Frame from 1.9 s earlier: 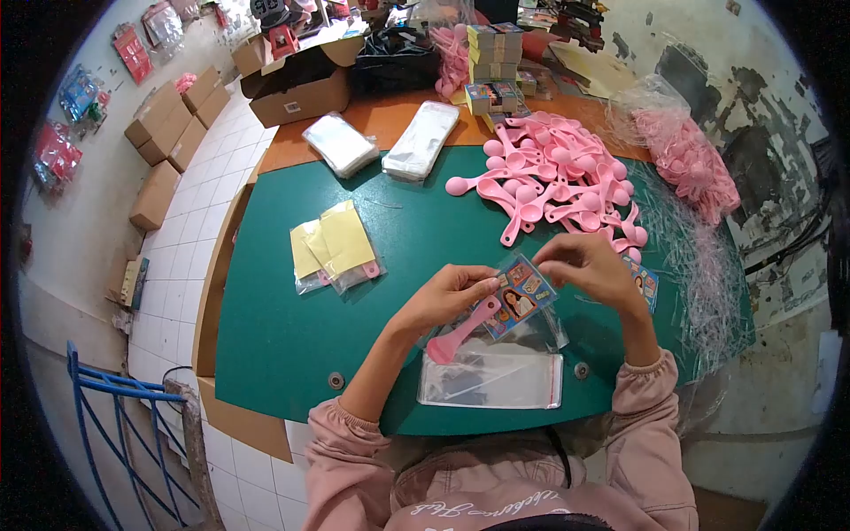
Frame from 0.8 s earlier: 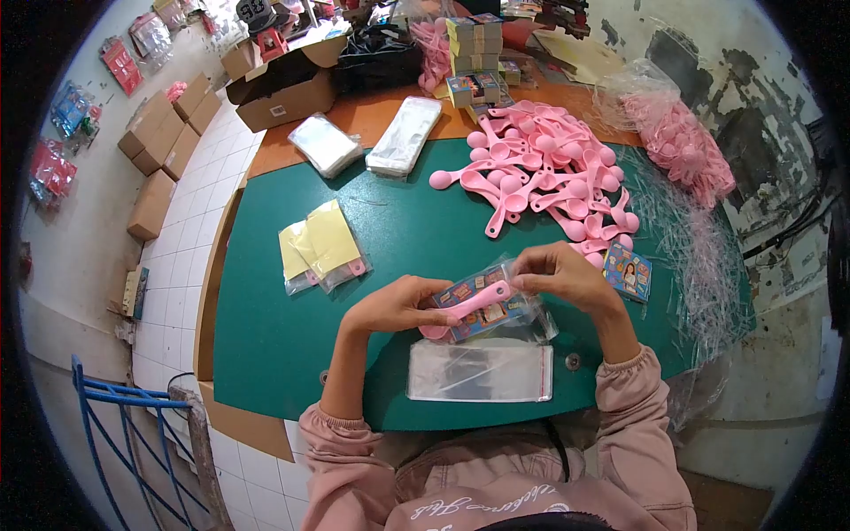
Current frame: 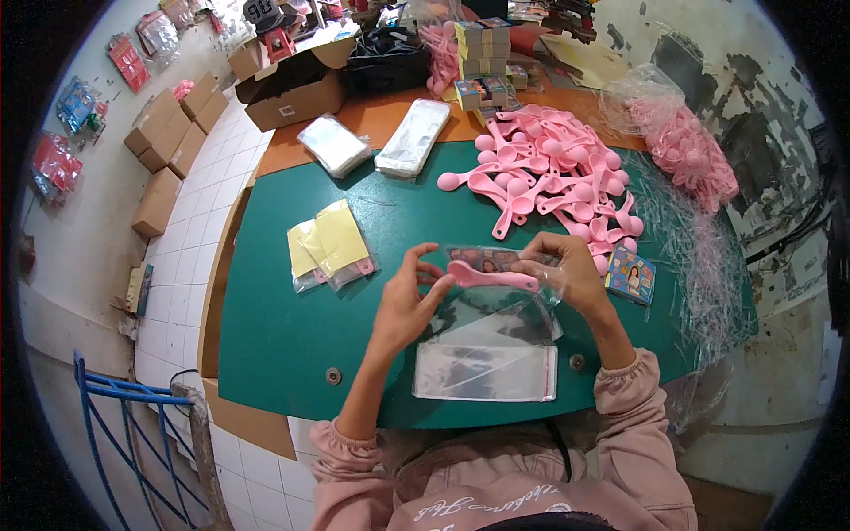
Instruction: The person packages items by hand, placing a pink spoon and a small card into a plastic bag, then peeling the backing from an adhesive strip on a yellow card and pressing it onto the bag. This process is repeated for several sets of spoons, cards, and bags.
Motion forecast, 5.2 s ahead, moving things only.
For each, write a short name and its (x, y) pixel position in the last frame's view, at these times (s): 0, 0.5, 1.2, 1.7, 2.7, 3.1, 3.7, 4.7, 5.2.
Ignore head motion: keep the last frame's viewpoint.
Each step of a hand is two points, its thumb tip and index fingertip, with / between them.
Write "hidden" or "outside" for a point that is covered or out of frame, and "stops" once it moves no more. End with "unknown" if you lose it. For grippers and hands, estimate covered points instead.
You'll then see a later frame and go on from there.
pink plastic spoon: (491, 277) (476, 287) (473, 288) (470, 290) (479, 279) (476, 282) (476, 283) (379, 253) (379, 253)
picture card with yellow back: (483, 263) (461, 251) (456, 253) (458, 255) (463, 250) (459, 251) (464, 251) (364, 225) (364, 225)
clear plastic bag: (499, 269) (466, 269) (458, 267) (462, 275) (467, 259) (462, 258) (465, 258) (368, 231) (368, 231)
left hand: (456, 290)/(440, 244) (457, 307)/(434, 270) (438, 297)/(422, 271) (448, 305)/(457, 276) (458, 302)/(454, 288) (453, 296)/(445, 290) (453, 292)/(450, 266) (483, 261)/(487, 266) (489, 273)/(486, 275)
right hand: (518, 271)/(514, 254) (483, 264)/(487, 233) (457, 331)/(459, 317) (574, 284)/(572, 276) (489, 288)/(490, 282) (489, 274)/(491, 275) (489, 277)/(492, 266) (555, 212)/(544, 208) (558, 215)/(543, 209)

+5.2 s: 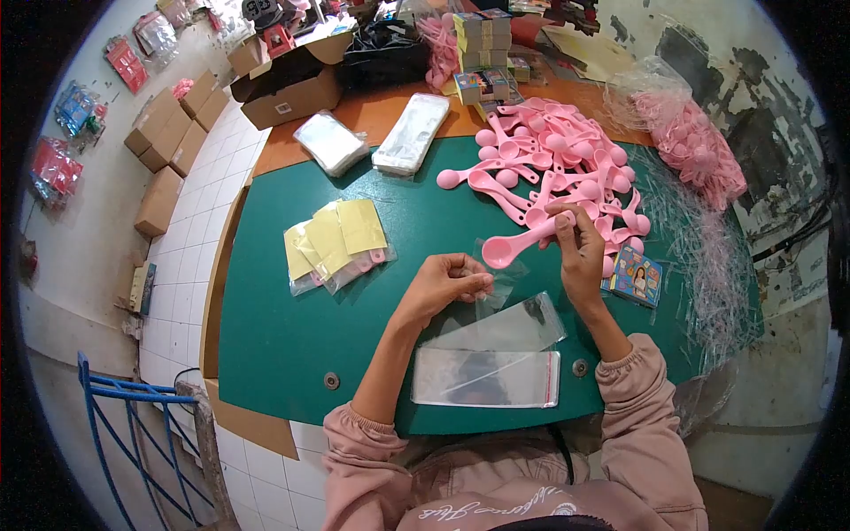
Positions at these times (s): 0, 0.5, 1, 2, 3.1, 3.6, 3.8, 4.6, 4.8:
pink plastic spoon: (525, 239) (515, 256) (488, 281) (459, 317) (462, 333) (487, 294) (487, 295) (485, 282) (493, 250)
picture card with yellow back: (637, 277) (637, 277) (637, 277) (568, 248) (503, 315) (495, 284) (490, 283) (485, 269) (492, 237)
clear plastic bag: (475, 292) (475, 290) (484, 292) (470, 302) (485, 320) (504, 285) (501, 287) (497, 274) (505, 244)
left hand: (490, 276)/(486, 278) (493, 282)/(495, 281) (486, 262)/(502, 282) (488, 266)/(501, 277) (496, 284)/(493, 250) (449, 288)/(456, 257) (449, 288)/(458, 260) (444, 275)/(452, 269) (434, 252)/(438, 232)
right hand: (561, 216)/(546, 210) (539, 227)/(529, 219) (533, 232)/(525, 236) (592, 232)/(592, 216) (514, 300)/(514, 288) (532, 282)/(519, 266) (520, 284)/(524, 281) (513, 281)/(527, 276) (519, 245)/(522, 239)

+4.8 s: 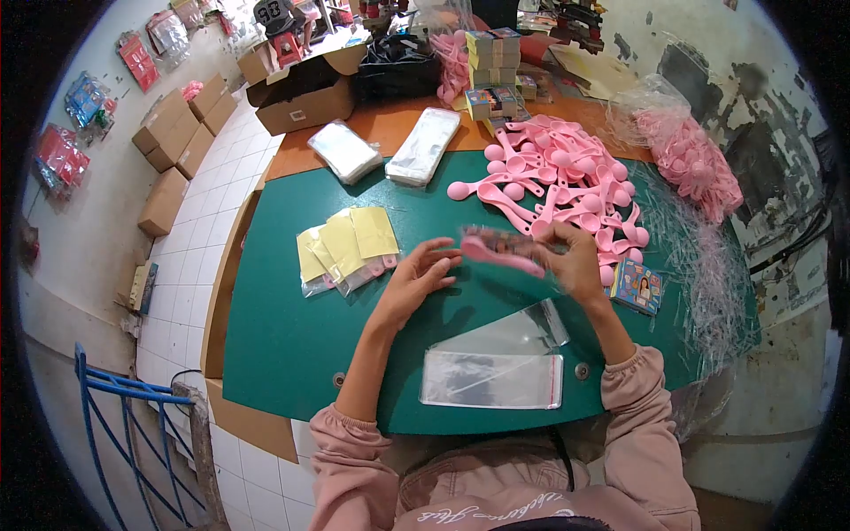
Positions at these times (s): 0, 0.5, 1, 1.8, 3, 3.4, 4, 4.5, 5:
pink plastic spoon: (502, 258) hidden hidden (483, 283) (497, 283) (499, 281) (496, 286) hidden hidden
picture card with yellow back: (502, 244) (475, 241) (475, 243) (471, 250) (481, 249) (481, 248) (480, 251) (331, 234) hidden
clear plastic bag: (513, 252) (479, 255) (478, 258) (474, 268) (482, 257) (483, 256) (480, 260) (331, 240) hidden
pile of yellow-backed spoon packets: (335, 252) (335, 252) (335, 252) (335, 252) (335, 252) (335, 252) (335, 252) (332, 249) (234, 248)
left hand: (447, 257)/(449, 240) (460, 294)/(442, 262) (452, 287)/(446, 267) (466, 291)/(471, 281) (468, 293)/(459, 289) (470, 285)/(456, 279) (465, 275)/(462, 260) (368, 273)/(361, 244) (245, 266)/(226, 250)
right hand: (526, 253)/(529, 247) (487, 316)/(485, 299) (483, 316)/(487, 305) (617, 194)/(619, 189) (502, 284)/(506, 284) (505, 272)/(511, 272) (502, 277)/(500, 258) (519, 267)/(518, 261) (536, 228)/(536, 225)

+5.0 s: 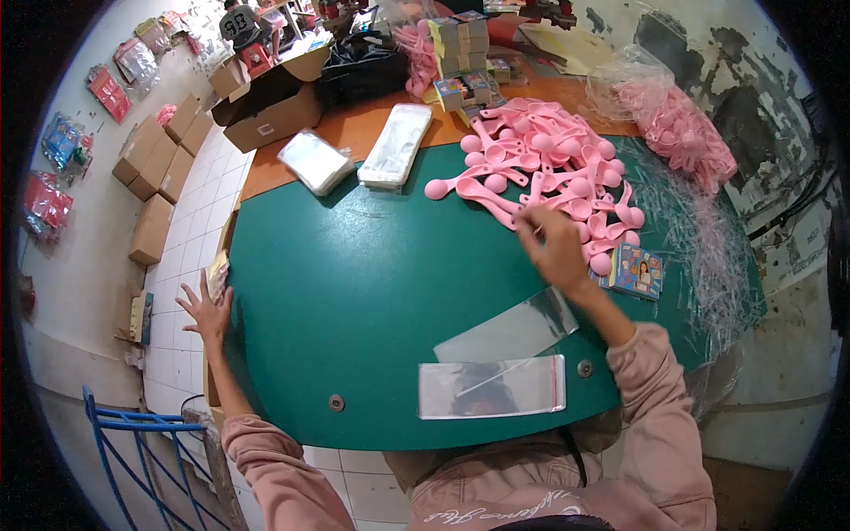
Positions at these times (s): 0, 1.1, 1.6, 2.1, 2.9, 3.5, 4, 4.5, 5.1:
pink plastic spoon: hidden (521, 271) (523, 276) (515, 273) (500, 251) (469, 300) (443, 322) stops
picture card with yellow back: (637, 271) (637, 271) (637, 271) (637, 271) (637, 271) (637, 271) (634, 268) (635, 252) (543, 208)
clear plastic bag: (507, 333) (458, 324) (430, 298) (445, 317) (446, 304) (465, 304) stops
left hand: (231, 292)/(210, 278) (470, 299)/(467, 291) (432, 275)/(437, 262) (455, 288)/(453, 286) (460, 272)/(457, 254) (472, 263)/(492, 277) (454, 257)/(473, 265) (459, 260)/(477, 270) (463, 262)/(482, 271)
right hand: (521, 223)/(522, 219) (532, 230)/(530, 229) (529, 237)/(532, 237) (527, 233)/(530, 229) (535, 229)/(538, 229) (528, 273)/(500, 247) (651, 271)/(655, 250) (657, 244)/(661, 233) (562, 203)/(550, 185)

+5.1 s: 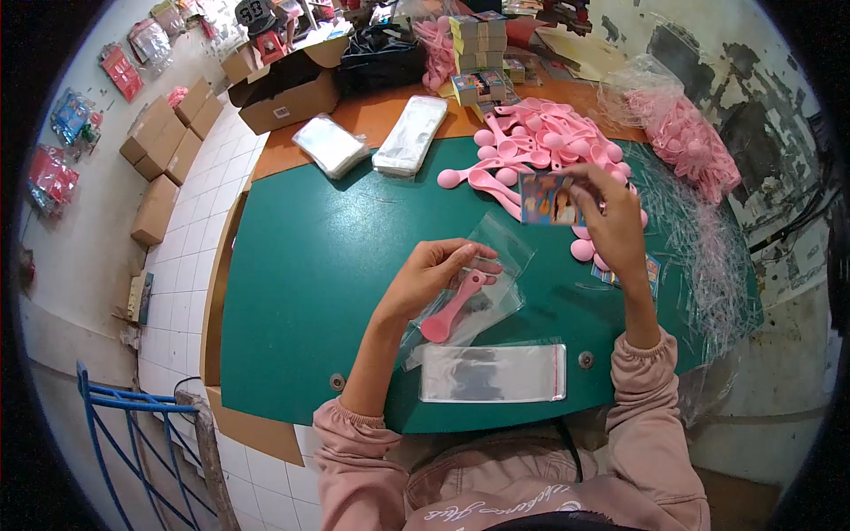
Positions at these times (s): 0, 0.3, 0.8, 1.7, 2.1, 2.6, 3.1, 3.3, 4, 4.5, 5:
pink plastic spoon: (454, 305) (454, 306) (456, 307) (464, 320) (464, 320) (463, 327) (492, 299) (494, 241) (488, 257) stops
picture card with yellow back: (554, 199) (527, 241) (530, 245) (492, 304) (492, 305) (485, 317) (481, 278) (495, 231) (470, 232) (466, 235) (468, 228)
clear plastic bag: (469, 285) (469, 286) (471, 287) (483, 307) (485, 303) (482, 316) (504, 281) (505, 238) (474, 249) (470, 252) (472, 242)
left hand: (475, 245)/(492, 256) (473, 244)/(488, 256) (482, 251)/(494, 264) (492, 274)/(499, 257) (494, 273)/(502, 275) (494, 281)/(496, 246) (459, 301)/(464, 258) (453, 269)/(435, 237) (466, 298)/(452, 263) (453, 280)/(440, 250) (455, 277)/(465, 275)
right hand: (572, 195)/(561, 177) (543, 226)/(531, 208) (546, 231)/(540, 214) (509, 283)/(507, 268) (531, 252)/(527, 260) (510, 299)/(507, 290) (517, 282)/(523, 279) (517, 242)/(522, 234) (490, 317)/(490, 302) (557, 273)/(551, 262) (497, 284)/(493, 265)

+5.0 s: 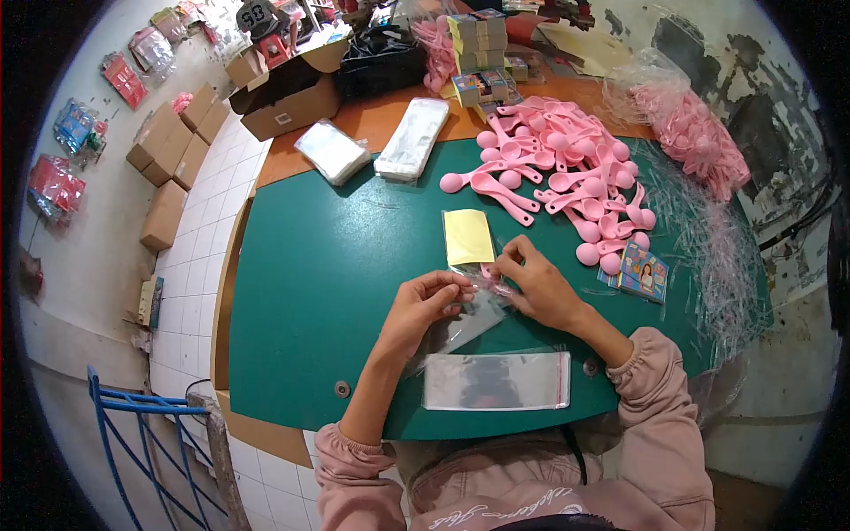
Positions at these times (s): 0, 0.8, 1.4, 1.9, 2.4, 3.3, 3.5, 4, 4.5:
pink plastic spoon: (487, 272) (498, 275) (481, 280) (320, 248) stops
picture card with yellow back: (467, 236) (472, 243) (457, 244) (293, 250) stops
clear plastic bag: (471, 251) (474, 251) (460, 252) (298, 252) stops
pink plastic spoon: hidden hidden hidden hidden (540, 223) (495, 275) (452, 315) (442, 313) (441, 316)
picture card with yellow back: (644, 272) (644, 272) (644, 272) (644, 272) (644, 272) (644, 272) (644, 272) (647, 264) (521, 275)
clear plastic bag: (465, 323) (465, 323) (465, 323) (475, 301) (466, 312) (467, 317) (463, 304) (461, 302) (455, 312)
pink plastic spoon: (502, 192) (502, 192) (502, 192) (504, 192) (497, 232) stops
left hand: (456, 285)/(466, 283) (467, 290)/(459, 288) (449, 285)/(439, 254) (465, 281)/(452, 260) (472, 270)/(469, 261) (480, 281)/(485, 294) (477, 265)/(486, 281) (468, 265)/(485, 275) (467, 267)/(478, 282)
right hand: (499, 292)/(495, 272) (502, 270)/(511, 269) (507, 261)/(504, 246) (531, 225)/(536, 210) (564, 206)/(572, 196) (521, 243)/(526, 237) (496, 304)/(487, 280) (661, 260)/(677, 251) (532, 268)/(533, 251)

